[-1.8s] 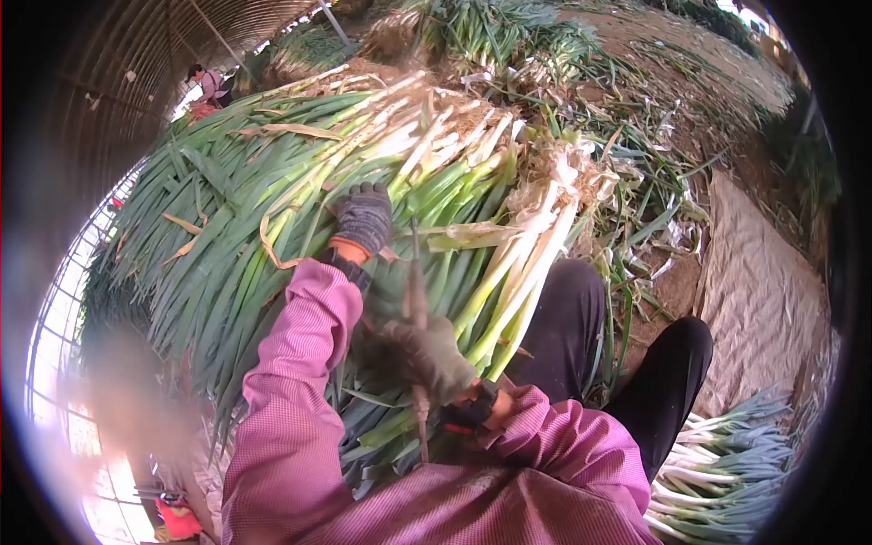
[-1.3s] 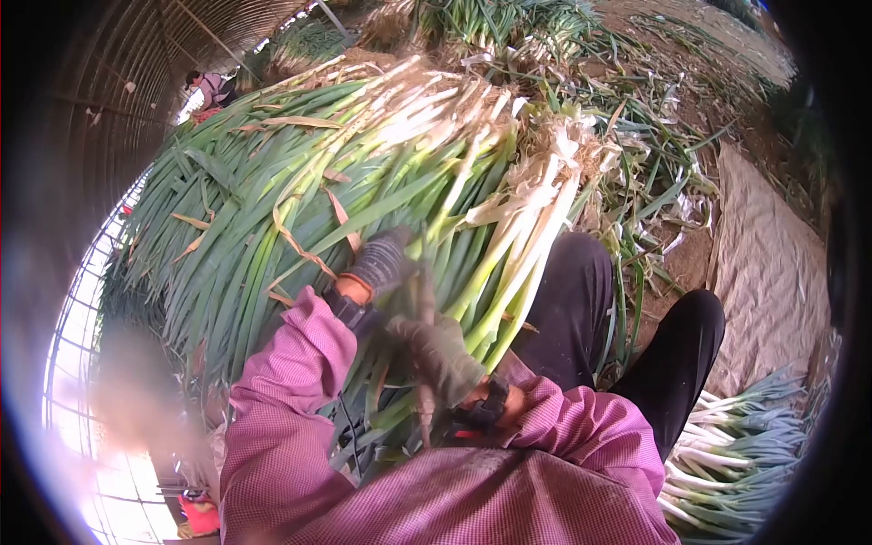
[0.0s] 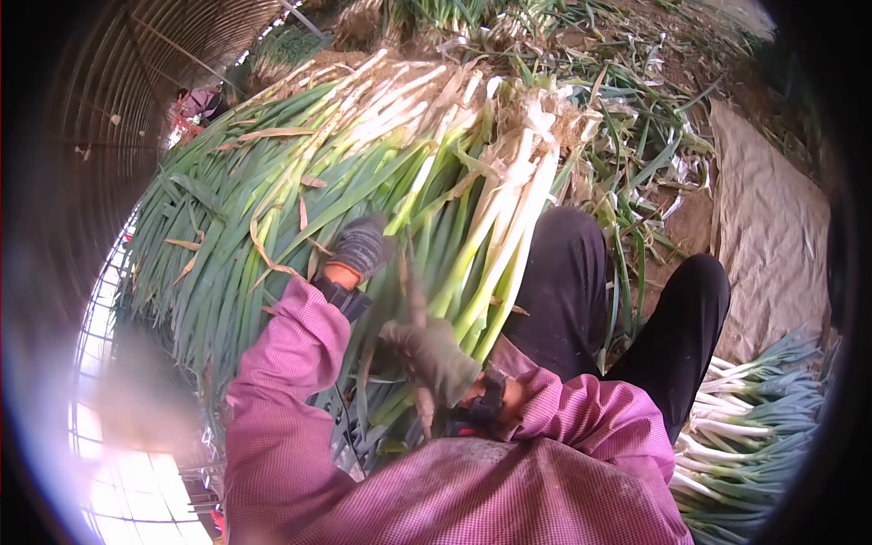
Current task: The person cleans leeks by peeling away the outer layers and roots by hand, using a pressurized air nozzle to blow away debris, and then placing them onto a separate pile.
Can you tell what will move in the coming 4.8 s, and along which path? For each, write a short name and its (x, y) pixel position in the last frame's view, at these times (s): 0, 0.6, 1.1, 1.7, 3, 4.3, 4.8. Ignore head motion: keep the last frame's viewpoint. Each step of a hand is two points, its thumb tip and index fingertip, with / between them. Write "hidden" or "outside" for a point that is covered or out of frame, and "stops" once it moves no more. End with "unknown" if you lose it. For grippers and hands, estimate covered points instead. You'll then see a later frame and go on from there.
air nozzle with hose: (416, 308) (414, 302) (400, 302) (397, 295) (506, 268) (434, 294) (437, 278)
thin leek: (396, 223) (391, 277) (377, 325) (359, 327) (460, 267) (470, 260) (470, 260)
loose leek leaf: hidden hidden hidden hidden hidden (394, 210) (414, 122)
left hand: (395, 241)/(382, 227) (378, 323)/(372, 305) (376, 381)/(376, 364) (349, 358)/(365, 369) (428, 288)/(429, 274) (398, 178)/(397, 182) (410, 49)/(425, 56)
right hand: (384, 325)/(391, 335) (386, 311)/(397, 317) (374, 315)/(383, 323) (371, 313)/(387, 320) (465, 285)/(470, 290) (407, 324)/(417, 322) (415, 299)/(424, 310)

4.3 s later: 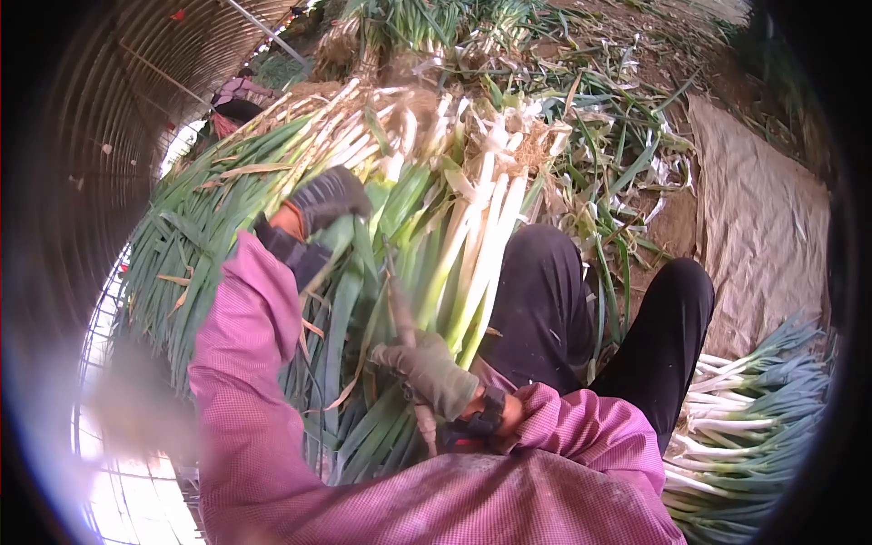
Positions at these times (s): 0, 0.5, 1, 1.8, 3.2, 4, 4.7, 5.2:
air nozzle with hose: (403, 322) (407, 308) (428, 303) (408, 330) (408, 317) (407, 297) (408, 296) (419, 313)
thick leek: (386, 184) (385, 188) (385, 192) (360, 309) (372, 330) (354, 326) (363, 356) (380, 318)
loose leek leaf: (362, 243) (376, 157) (444, 173) hidden hidden hidden hidden hidden
left hand: (364, 212)/(365, 216) (366, 85)/(381, 91) (395, 210)/(371, 198) (366, 298)/(374, 301) (354, 356)/(376, 365) (347, 325)/(364, 336) (362, 383)/(386, 369) (395, 339)/(393, 344)
right hand: (378, 351)/(390, 349) (386, 327)/(397, 336) (399, 319)/(403, 319) (373, 354)/(381, 351) (373, 342)/(380, 343) (377, 325)/(393, 332) (390, 327)/(396, 328) (392, 350)/(400, 358)

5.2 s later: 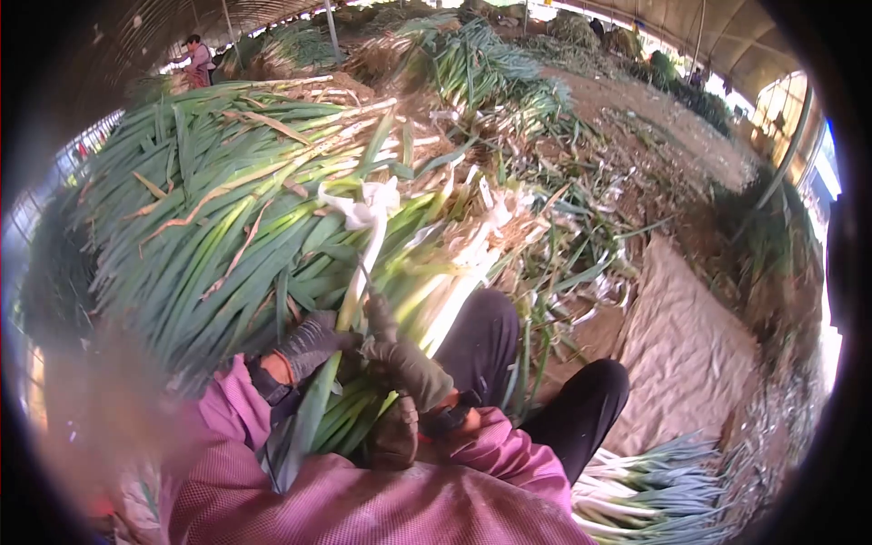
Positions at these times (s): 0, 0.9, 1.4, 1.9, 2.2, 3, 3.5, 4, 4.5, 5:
air nozzle with hose: (383, 324) (450, 391) (478, 416) stops
thick leek: (345, 316) (357, 359) (315, 335) (298, 381) (359, 394) (412, 388) (393, 407) (558, 413) (604, 534) hidden
peeled leek skin: hidden (401, 216) (432, 190) (477, 150) (440, 194) (440, 194) (440, 194) (440, 194) (440, 194) (369, 100)
left hand: (358, 339)/(351, 343) (348, 413)/(359, 408) (316, 376)/(326, 374) (309, 428)/(304, 429) (354, 435)/(350, 430) (400, 444)/(396, 434) (383, 456)/(378, 448) (400, 327)/(409, 313) (400, 266)/(390, 232) (340, 132)/(323, 112)
right hand: (366, 346)/(368, 355) (431, 291)/(486, 240) (420, 173)/(427, 165) (480, 139)/(477, 141) (422, 262)/(429, 243) (538, 325)/(560, 282) (579, 296)/(589, 287) (627, 412)/(634, 406) (600, 519)/(591, 518) (645, 429)/(646, 428)

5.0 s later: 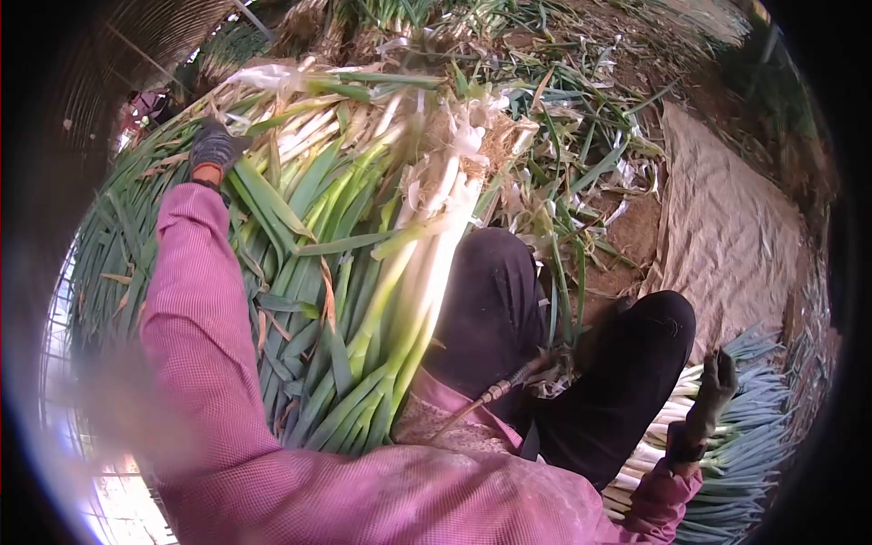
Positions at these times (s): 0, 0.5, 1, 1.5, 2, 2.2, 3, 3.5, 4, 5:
peeled leek skin: (266, 79) (284, 84) stops
bunch of leeks: (411, 334) (407, 343) (420, 317) (429, 326) (432, 341) (428, 345) (386, 335) (392, 349) (442, 339) (556, 380)
left hand: (248, 130)/(222, 120) (384, 310)/(371, 281) (431, 362)/(399, 310) (432, 364)/(415, 327) (437, 379)/(429, 337) (421, 393)/(420, 356) (391, 388)/(397, 347) (384, 394)/(392, 362) (455, 374)/(458, 347) (417, 346)/(424, 332)
right hand: (706, 362)/(707, 359) (495, 193)/(480, 182) (501, 213)/(499, 209) (592, 145)/(590, 149) (512, 217)/(506, 198) (574, 157)/(573, 158) (527, 188)/(529, 187) (572, 155)/(571, 157) (580, 150)/(578, 148) (645, 355)/(650, 332)

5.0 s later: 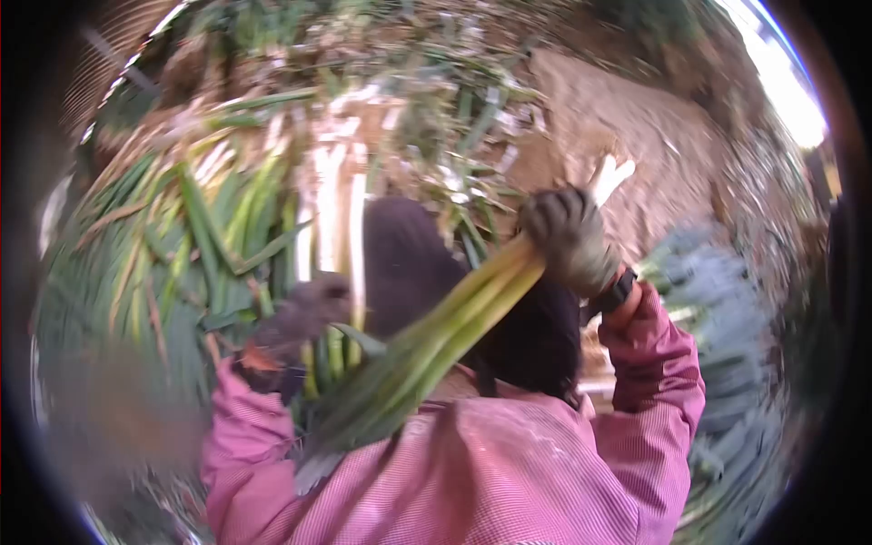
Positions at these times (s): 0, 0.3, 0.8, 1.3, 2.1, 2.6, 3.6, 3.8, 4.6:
bunch of leeks: (480, 300) (732, 333) (664, 386) hidden hidden hidden hidden hidden hidden
bunch of leeks: hidden hidden hidden (323, 307) (334, 274) (358, 272) (327, 297) (335, 295) (358, 334)
left hand: (344, 310)/(347, 297) (281, 297)/(273, 278) (305, 297)/(295, 265) (266, 303)/(262, 287) (329, 231)/(318, 218) (371, 254)/(364, 231) (345, 319)/(347, 299) (354, 311)/(358, 294) (377, 328)/(381, 306)
right hand: (547, 243)/(539, 220) (711, 343)/(712, 348) (642, 368)/(645, 369) (392, 269)/(371, 256) (365, 242)/(357, 233) (374, 226)/(362, 207) (442, 128)/(455, 104) (374, 193)/(359, 134) (371, 284)/(346, 273)

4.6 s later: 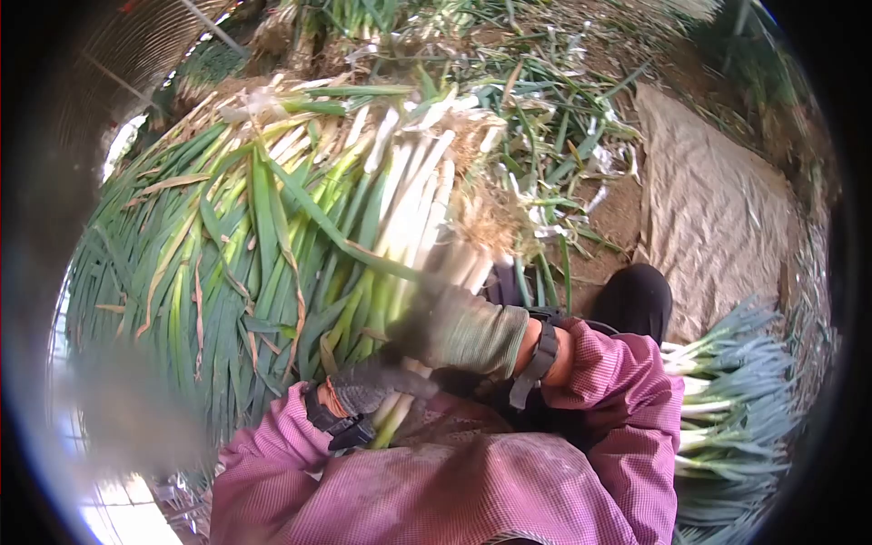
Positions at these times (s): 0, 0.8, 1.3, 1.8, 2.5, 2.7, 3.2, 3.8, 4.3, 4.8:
bunch of leeks: (406, 392) (646, 508) (644, 510) hidden hidden hidden hidden hidden hidden hidden
pair of leeks: hidden hidden (386, 282) (385, 283) (356, 315) (413, 350) (380, 360) (752, 369) (678, 470) (674, 474)
single leek: hidden hidden hidden hidden hidden hidden hidden (366, 301) (370, 284) (326, 309)
left hand: (427, 384)/(437, 357) (379, 253)/(381, 238) (352, 223)/(342, 206) (392, 265)/(378, 237) (370, 345)/(375, 310) (406, 398)/(428, 369) (387, 408)/(394, 382) (370, 303)/(362, 279) (407, 309)/(389, 268) (344, 287)/(347, 268)
right hand: (432, 337)/(408, 320) (636, 493)/(632, 491) (624, 488)/(621, 493) (456, 325)/(433, 287) (492, 156)/(522, 83) (474, 153)/(473, 121) (537, 196)/(528, 168) (750, 372)/(761, 365) (663, 455)/(658, 465) (663, 470)/(660, 477)

